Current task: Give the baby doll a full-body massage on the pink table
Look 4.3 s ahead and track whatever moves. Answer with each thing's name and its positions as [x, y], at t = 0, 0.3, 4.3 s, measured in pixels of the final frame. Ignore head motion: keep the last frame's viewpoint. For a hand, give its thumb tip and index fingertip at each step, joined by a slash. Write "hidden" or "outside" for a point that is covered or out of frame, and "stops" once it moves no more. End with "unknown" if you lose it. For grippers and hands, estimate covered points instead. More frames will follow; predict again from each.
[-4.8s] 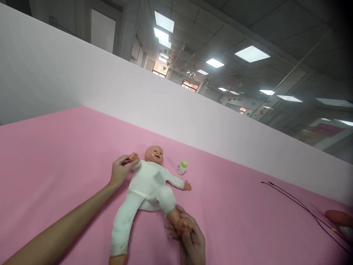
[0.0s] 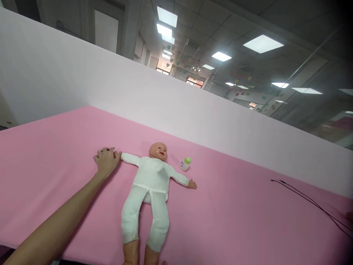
left hand: [118, 153]/[114, 150] [144, 148]/[140, 142] [140, 163]/[139, 168]

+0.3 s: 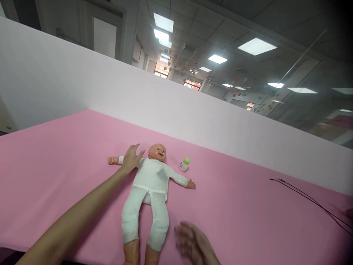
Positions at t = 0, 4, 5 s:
left hand: [143, 150]/[139, 144] [139, 165]/[139, 169] [175, 149]/[182, 157]
right hand: [194, 219]/[182, 214] [167, 176]/[167, 186] [186, 164]/[182, 162]

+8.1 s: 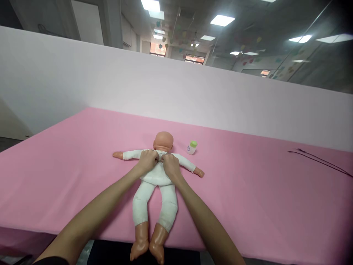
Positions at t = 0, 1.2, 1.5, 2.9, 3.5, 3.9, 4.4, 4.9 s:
right hand: [164, 159]/[163, 164] [166, 170]/[161, 174] [166, 175]/[163, 179] [166, 160]/[163, 164] [166, 167]/[162, 171] [166, 169]/[163, 174] [165, 172]/[161, 177] [164, 181]/[158, 185]

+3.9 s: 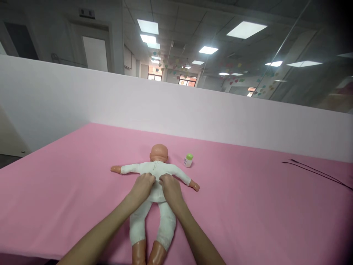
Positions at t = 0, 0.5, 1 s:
right hand: [163, 182]/[160, 187] [162, 185]/[158, 191] [160, 195]/[155, 199]

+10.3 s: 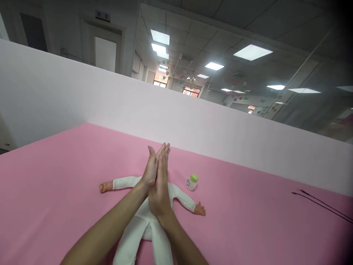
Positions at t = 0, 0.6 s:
right hand: [155, 172]/[165, 149] [169, 173]/[172, 151]

